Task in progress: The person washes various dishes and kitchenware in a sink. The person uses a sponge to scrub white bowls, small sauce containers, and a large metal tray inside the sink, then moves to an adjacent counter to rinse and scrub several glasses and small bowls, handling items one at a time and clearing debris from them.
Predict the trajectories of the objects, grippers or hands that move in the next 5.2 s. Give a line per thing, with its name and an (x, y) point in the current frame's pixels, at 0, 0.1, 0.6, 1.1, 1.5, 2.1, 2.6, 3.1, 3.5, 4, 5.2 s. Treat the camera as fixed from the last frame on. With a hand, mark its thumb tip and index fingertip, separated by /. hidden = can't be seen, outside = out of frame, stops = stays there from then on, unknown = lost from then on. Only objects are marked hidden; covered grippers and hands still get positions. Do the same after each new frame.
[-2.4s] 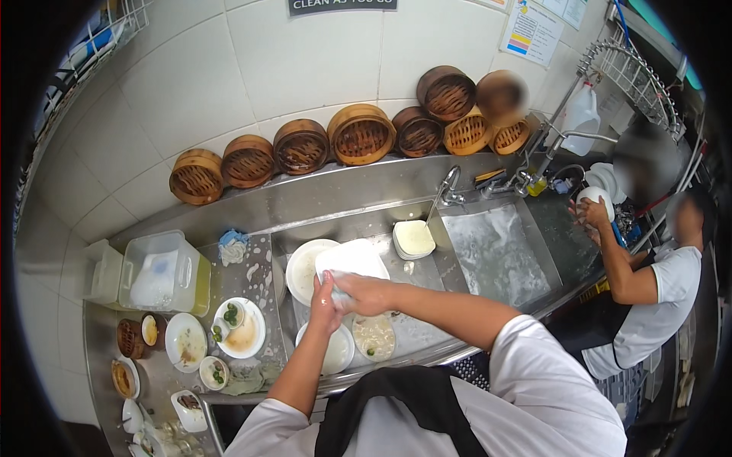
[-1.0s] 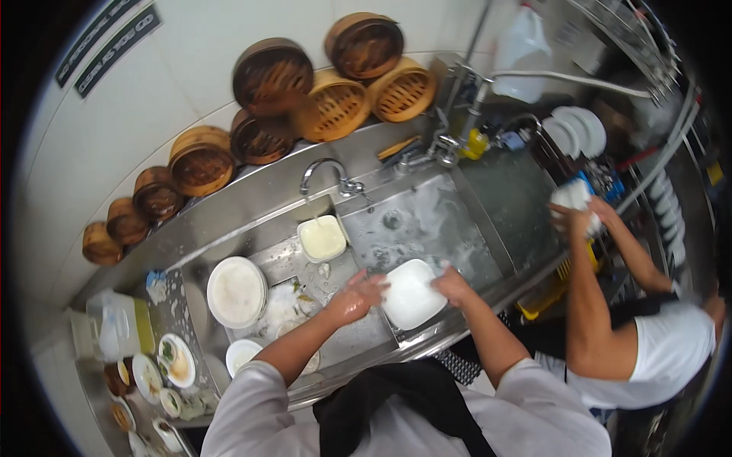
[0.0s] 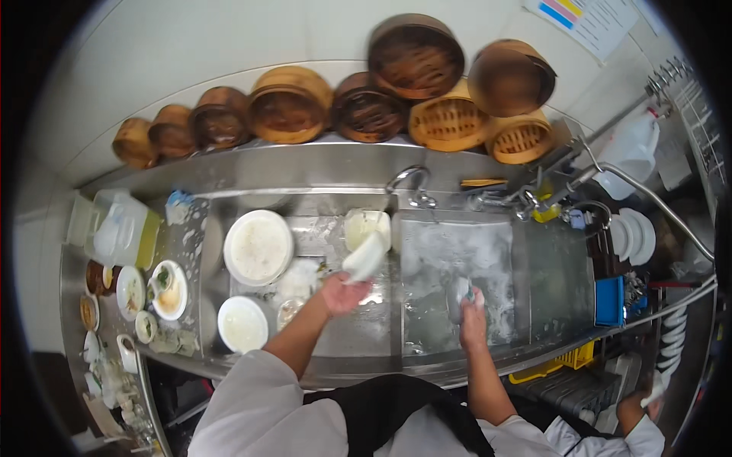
blue-gray sponge: (464, 291) (402, 278) (282, 295) (260, 316) (388, 299) (444, 303) (473, 305) (465, 312) (333, 298) hidden (442, 300)
white square bowl: (364, 257) (372, 288) (280, 293) (262, 292) (326, 317) (423, 324) (440, 323) (437, 315) hidden hidden hidden
white square bowl: (366, 227) (366, 227) (366, 227) (366, 227) (366, 227) (366, 227) (356, 228) (361, 241) (347, 278) (288, 305) (399, 287)
left hand: (350, 267)/(368, 270) (359, 301)/(373, 289) (269, 320)/(272, 279) (237, 297)/(262, 282) (281, 299)/(313, 296) (391, 347)/(409, 348) (343, 231)/(329, 232) (346, 242)/(354, 248) (321, 305)/(330, 278) (265, 327)/(263, 284) (383, 314)/(397, 305)
right hand: (460, 297)/(464, 285) (401, 291)/(407, 267) (277, 294)/(289, 283) (273, 335)/(267, 320) (360, 285)/(366, 291) (447, 307)/(433, 302) (454, 308)/(465, 299) (458, 311)/(458, 302) (338, 298)/(344, 280) (287, 296)/(297, 287) (426, 293)/(423, 284)

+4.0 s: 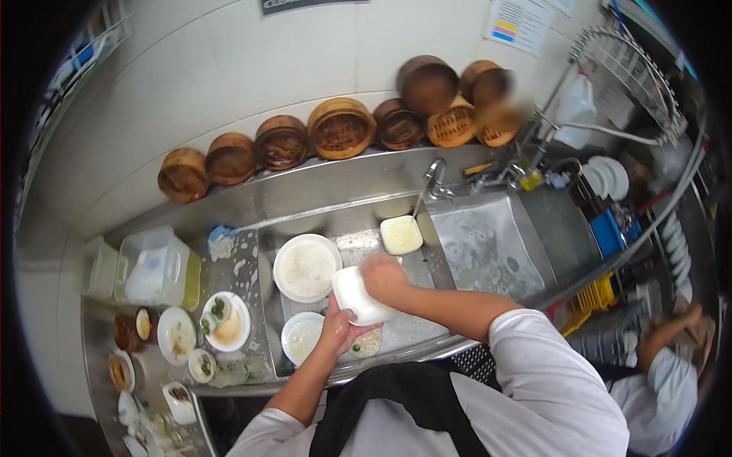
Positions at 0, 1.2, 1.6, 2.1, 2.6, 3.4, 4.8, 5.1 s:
blue-gray sponge: hidden (482, 255) (518, 258) (496, 265) (496, 275) (150, 281) (278, 286) (321, 303)
white square bowl: (363, 296) (444, 262) (492, 282) (469, 307) (469, 307) hidden hidden hidden
white square bowl: (401, 234) (401, 234) (401, 234) (392, 239) (397, 235) (206, 377) (296, 277) (316, 279)
left hand: (353, 311)/(340, 279) (445, 273)/(452, 265) (430, 252)/(430, 245) (383, 234)/(384, 236) (386, 246)/(397, 248) (215, 402)/(203, 382) (280, 291)/(288, 279) (295, 292)/(314, 279)
right hand: (363, 284)/(368, 277) (470, 250)/(464, 249) (505, 265)/(506, 254) (491, 266)/(496, 258) (492, 277)/(493, 269) (157, 284)/(152, 271) (287, 295)/(279, 279) (341, 304)/(321, 300)

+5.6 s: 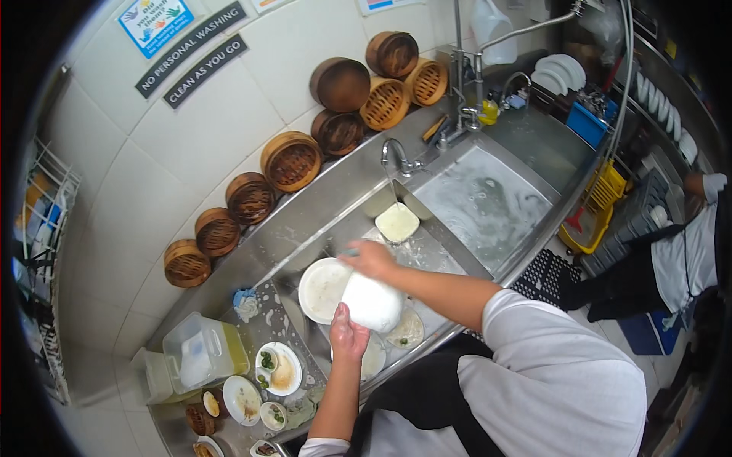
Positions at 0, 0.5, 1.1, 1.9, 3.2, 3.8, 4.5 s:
blue-gray sponge: (349, 254) (429, 226) (494, 203) (499, 222) (526, 211) (370, 250) (304, 316)
white square bowl: (372, 302) (393, 292) (489, 231) hidden hidden hidden hidden
white square bowl: (397, 223) (397, 223) (397, 223) (397, 223) (402, 217) (374, 251) (326, 304)
left hand: (336, 300)/(347, 287) (390, 325)/(398, 314) (330, 306)/(331, 304) (301, 354)/(298, 351) (391, 236)/(393, 239) (374, 273)/(360, 259) (307, 321)/(315, 306)
right hand: (342, 261)/(350, 253) (401, 268)/(393, 268) (491, 206)/(498, 192) (492, 232)/(493, 216) (517, 213)/(517, 204) (380, 251)/(375, 236) (316, 328)/(306, 315)

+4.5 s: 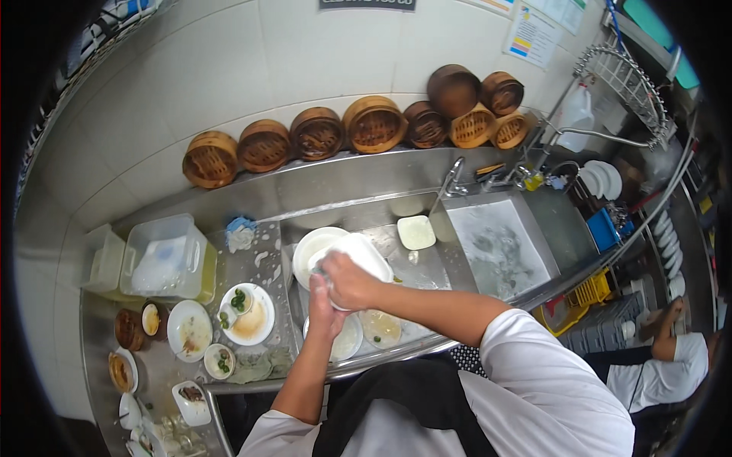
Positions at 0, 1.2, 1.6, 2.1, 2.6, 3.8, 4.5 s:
blue-gray sponge: (323, 270) hidden (527, 250) (521, 263) (438, 251) (431, 242) (507, 223)
white square bowl: (358, 267) (506, 238) (517, 253) hidden hidden hidden hidden
white square bowl: (416, 232) (416, 232) (416, 232) (404, 242) (437, 251) (384, 259) (486, 248)
left hand: (321, 276)/(331, 266) (476, 269)/(478, 263) (422, 249)/(418, 247) (403, 249)/(407, 253) (424, 269)/(427, 265) (372, 238)/(395, 239) (494, 260)/(497, 250)
right hand: (330, 287)/(325, 270) (489, 226)/(478, 230) (515, 255)/(516, 245) (516, 265)/(516, 260) (448, 254)/(443, 241) (430, 250)/(420, 242) (510, 222)/(502, 224)

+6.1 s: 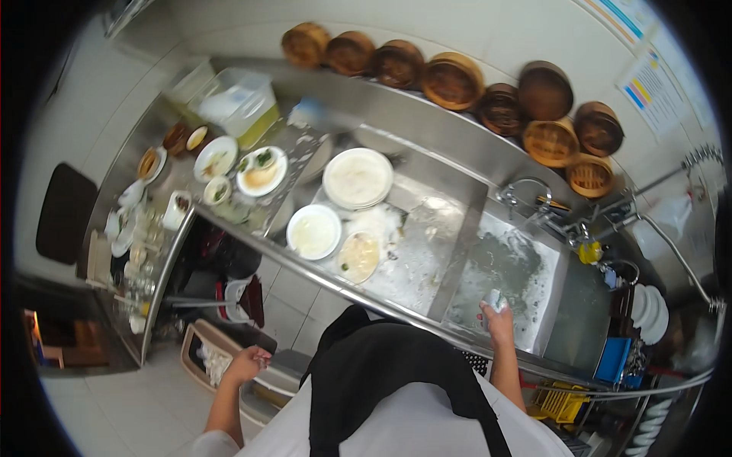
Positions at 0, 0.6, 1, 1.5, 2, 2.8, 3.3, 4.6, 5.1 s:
blue-gray sponge: (495, 302) (372, 221) (337, 239) (255, 110) hidden hidden hidden hidden hidden
tall juice glass: hidden hidden (140, 314) (140, 314) (140, 314) (140, 314) (140, 314) (279, 206) (226, 182)
tall clear glass: hidden hidden hidden (145, 250) (145, 250) (145, 250) (147, 245) (385, 254) (403, 222)
left hand: (263, 354)/(270, 353) (255, 347)/(253, 337) (228, 353)/(227, 346) (185, 297)/(184, 289) (130, 253)/(122, 254) (108, 318)/(105, 318) (157, 341)/(141, 352) (307, 186)/(310, 196) (231, 150)/(241, 145)
right hand: (481, 300)/(486, 295) (350, 236)/(358, 233) (332, 229)/(334, 229) (265, 111)/(267, 118) (241, 191)/(248, 189) (163, 230)/(162, 227) (148, 255)/(150, 238) (397, 235)/(389, 242) (403, 218)/(402, 219)

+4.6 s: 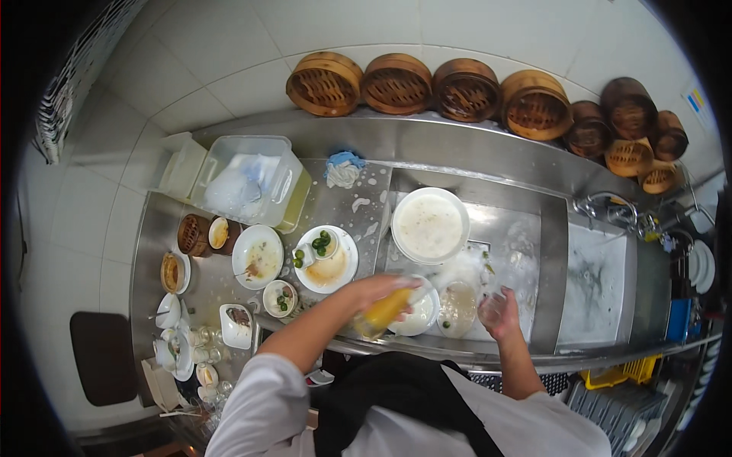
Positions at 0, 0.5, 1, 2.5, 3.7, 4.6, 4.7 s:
tall juice glass: (383, 311) (307, 308) (194, 283) (190, 290) stops
tall clear glass: (494, 306) (511, 275) (231, 270) (202, 282) stops
left hand: (413, 280)/(412, 283) (295, 266)/(299, 248) (204, 278)/(187, 276) (183, 364)/(188, 358) (213, 432)/(208, 427) (239, 339)/(222, 337) (236, 337)/(220, 337)
right hand: (501, 283)/(489, 288) (508, 269)/(503, 265) (249, 272)/(245, 248) (219, 330)/(227, 319) (226, 335)/(229, 332) (217, 233)/(212, 226) (229, 201)/(224, 191)

